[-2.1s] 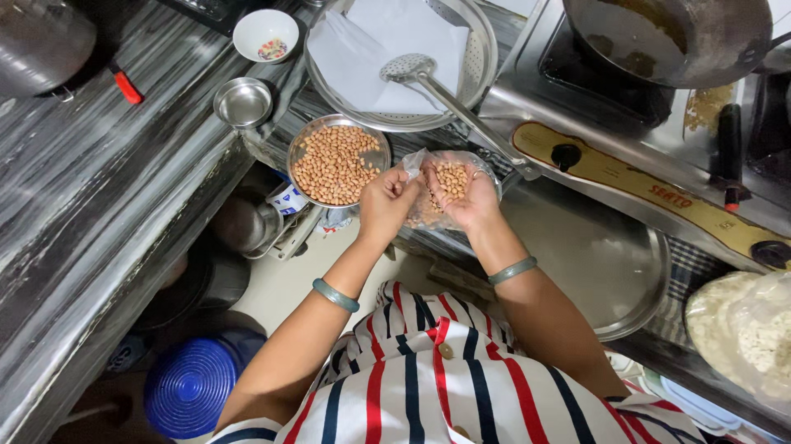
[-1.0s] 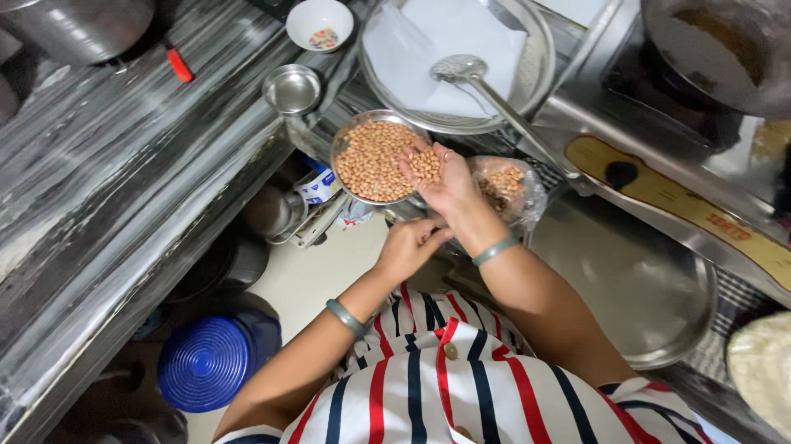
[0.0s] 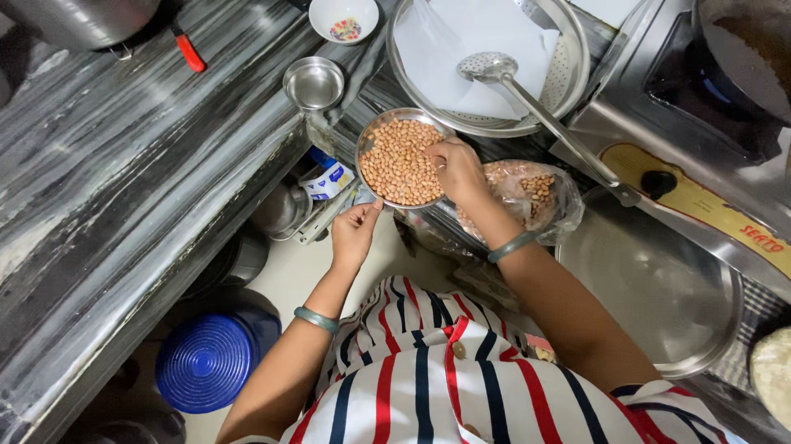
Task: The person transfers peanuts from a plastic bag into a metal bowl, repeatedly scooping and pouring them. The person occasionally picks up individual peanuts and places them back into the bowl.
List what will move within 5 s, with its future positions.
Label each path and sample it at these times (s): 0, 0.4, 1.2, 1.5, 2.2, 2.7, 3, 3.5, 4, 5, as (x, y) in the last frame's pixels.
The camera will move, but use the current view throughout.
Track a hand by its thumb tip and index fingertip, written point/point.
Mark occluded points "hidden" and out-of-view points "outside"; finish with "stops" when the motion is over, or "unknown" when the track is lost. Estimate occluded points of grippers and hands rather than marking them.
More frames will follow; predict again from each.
left hand: (379, 204)/(379, 219) (378, 206)/(378, 220) (379, 204)/(381, 219) (383, 200)/(394, 215) (374, 215)/(377, 234) (374, 216)/(377, 234) (373, 217)/(376, 235) (373, 218)/(378, 235) (379, 214)/(391, 237) (390, 222)/(402, 235)
right hand: (438, 160)/(430, 152) (428, 163)/(426, 152) (435, 153)/(434, 154) (423, 181)/(416, 175) (416, 167)/(409, 155) (419, 167)/(413, 156) (414, 168)/(411, 161) (415, 167)/(416, 167) (387, 235)/(386, 223) (424, 179)/(419, 180)

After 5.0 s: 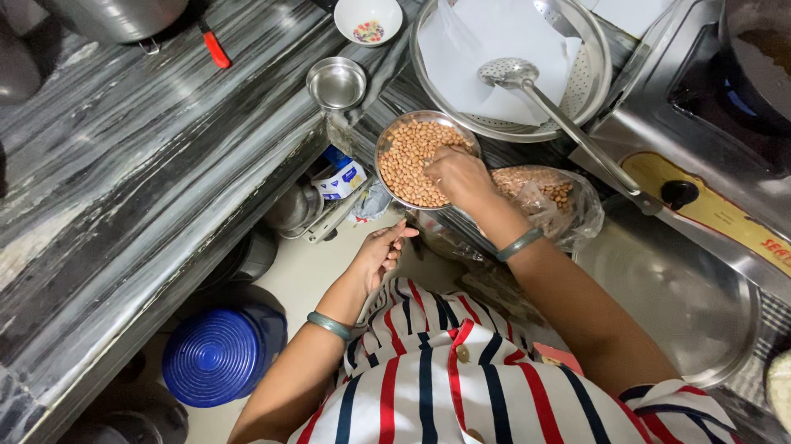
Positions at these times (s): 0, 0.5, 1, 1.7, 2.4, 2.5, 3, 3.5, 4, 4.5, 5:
left hand: (402, 222)/(414, 235) (394, 216)/(406, 227) (391, 216)/(404, 227) (408, 217)/(424, 236) (395, 222)/(411, 234) (395, 223)/(410, 234) (392, 221)/(409, 231) (394, 224)/(410, 228) (392, 225)/(407, 229) (393, 223)/(408, 227) (389, 212)/(414, 220)
right hand: (439, 180)/(434, 181) (427, 181)/(425, 182) (422, 181)/(423, 179) (438, 212)/(436, 204) (443, 186)/(437, 159) (437, 176)/(430, 161) (481, 166)/(463, 147) (463, 179)/(440, 161) (420, 180)/(418, 164) (445, 151)/(430, 137) (476, 173)/(463, 163)

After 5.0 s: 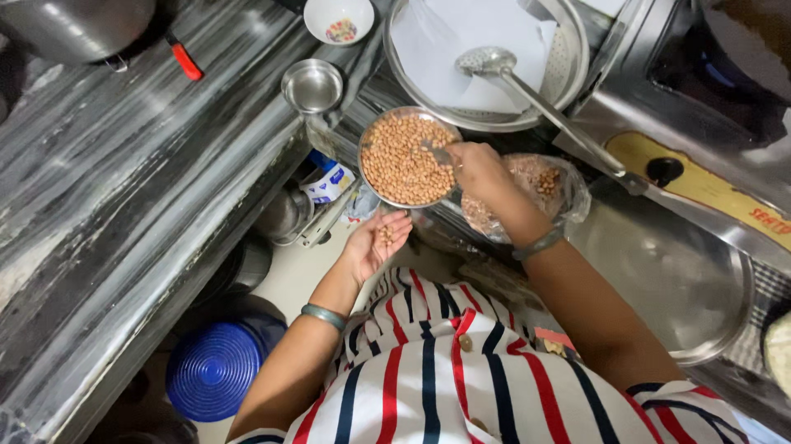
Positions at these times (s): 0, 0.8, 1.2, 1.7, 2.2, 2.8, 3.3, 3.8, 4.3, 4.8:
clear plastic bag of peanuts: (528, 195) (528, 195) (528, 195) (528, 195) (507, 195) (485, 194) (479, 190) (484, 193) stops
few sorted peanuts: (386, 234) (390, 241) (389, 242) (385, 242) (414, 240) hidden hidden hidden hidden hidden
left hand: (378, 210)/(403, 216) (370, 211)/(409, 217) (384, 214)/(406, 222) (379, 216)/(402, 223) (393, 205)/(436, 210) (430, 211)/(437, 228) (438, 175)/(428, 190) (445, 181)/(440, 195) (454, 188)/(449, 203) (460, 188)/(453, 204)
right hand: (458, 164)/(445, 155) (453, 165)/(430, 142) (443, 168)/(416, 143) (433, 166)/(403, 150) (536, 163)/(531, 155) (468, 236)/(449, 214) (508, 194)/(498, 160) (487, 206)/(486, 183) (461, 180)/(466, 175) (465, 177)/(467, 175)

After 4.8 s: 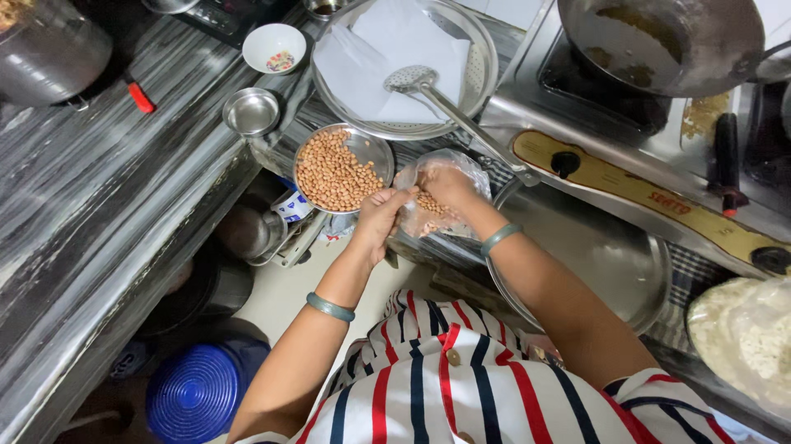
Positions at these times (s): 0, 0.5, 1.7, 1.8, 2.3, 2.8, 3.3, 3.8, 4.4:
clear plastic bag of peanuts: (442, 194) (445, 190) (439, 194) (439, 193) (460, 192) (443, 201) stops
handful of peanuts: hidden (447, 174) (458, 181) (454, 182) (377, 166) hidden hidden hidden hidden
left hand: (412, 191)/(406, 206) (411, 182)/(403, 201) (400, 192)/(399, 207) (403, 197)/(403, 212) (416, 214)/(417, 227) (404, 202)/(410, 214) (399, 199)/(400, 214) (400, 200)/(401, 213) (407, 184)/(406, 200)
right hand: (425, 182)/(427, 179) (459, 146)/(436, 154) (461, 157)/(444, 162) (457, 157)/(443, 163) (408, 118)/(375, 144) (445, 164)/(438, 163) (448, 218)/(449, 192) (413, 215)/(424, 198) (456, 170)/(435, 176)

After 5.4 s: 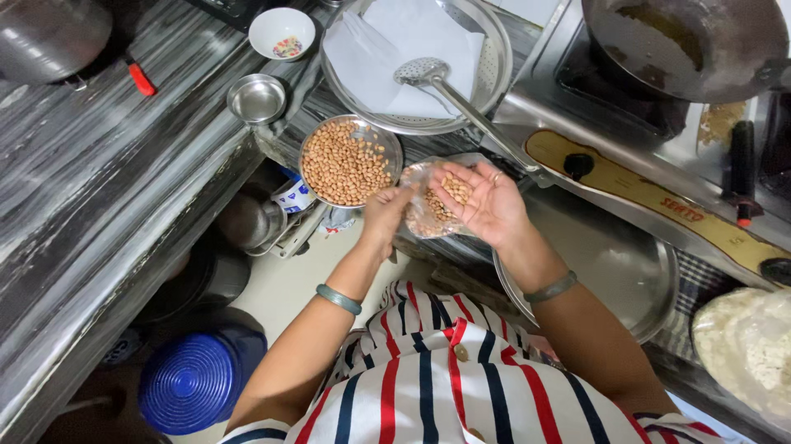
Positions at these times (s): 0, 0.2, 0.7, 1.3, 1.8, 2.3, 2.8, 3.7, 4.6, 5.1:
clear plastic bag of peanuts: (447, 197) (449, 206) (453, 194) (467, 186) (474, 184) (470, 177) (454, 178) (440, 180) (440, 189) (440, 189)
handful of peanuts: (455, 189) (424, 170) hidden hidden hidden hidden hidden hidden hidden hidden
handful of peanuts: hidden hidden hidden hidden hidden hidden hidden (457, 175) (455, 180) (406, 152)
left hand: (412, 188)/(413, 202) (426, 199)/(428, 215) (403, 218)/(406, 238) (431, 217)/(433, 222) (450, 200)/(451, 195) (425, 203)/(435, 211) (404, 208)/(415, 214) (401, 206)/(411, 212) (414, 214)/(427, 223) (396, 214)/(410, 225)
right hand: (481, 163)/(446, 167) (453, 134)/(414, 148) (405, 112)/(382, 133) (376, 183)/(353, 179) (377, 184)/(347, 180) (468, 180)/(459, 175) (433, 201)/(429, 175) (456, 156)/(449, 156) (460, 162)/(453, 162) (427, 115)/(397, 131)

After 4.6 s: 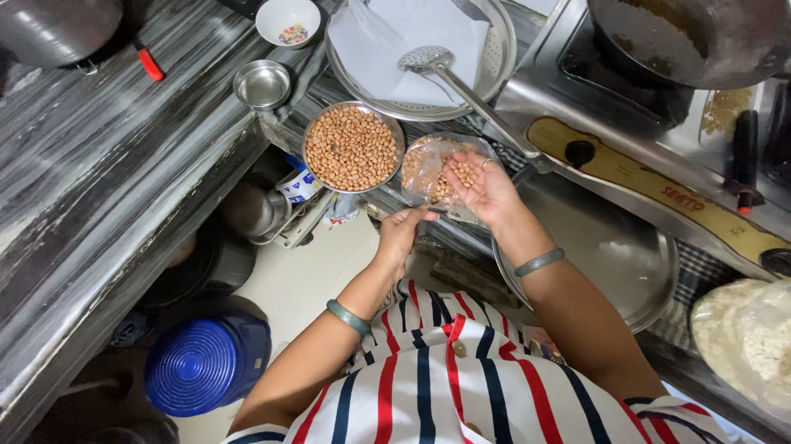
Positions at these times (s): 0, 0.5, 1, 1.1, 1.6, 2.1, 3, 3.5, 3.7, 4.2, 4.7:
handful of peanuts: (465, 174) (416, 144) hidden hidden hidden hidden hidden hidden hidden hidden hidden
left hand: (423, 207)/(435, 217) (405, 207)/(418, 218) (407, 206)/(418, 220) (418, 207)/(425, 222) (421, 203)/(429, 218) (392, 212)/(402, 221) (383, 206)/(402, 227) (413, 215)/(424, 232) stops
right hand: (470, 156)/(463, 156) (438, 107)/(408, 123) (476, 74)/(415, 97) (507, 80)/(447, 100) (441, 153)/(440, 151) (391, 160)/(389, 161) (398, 234)/(398, 227) (468, 183)/(468, 181) (460, 190)/(450, 181) (440, 204)/(436, 180) (434, 198)/(427, 192)

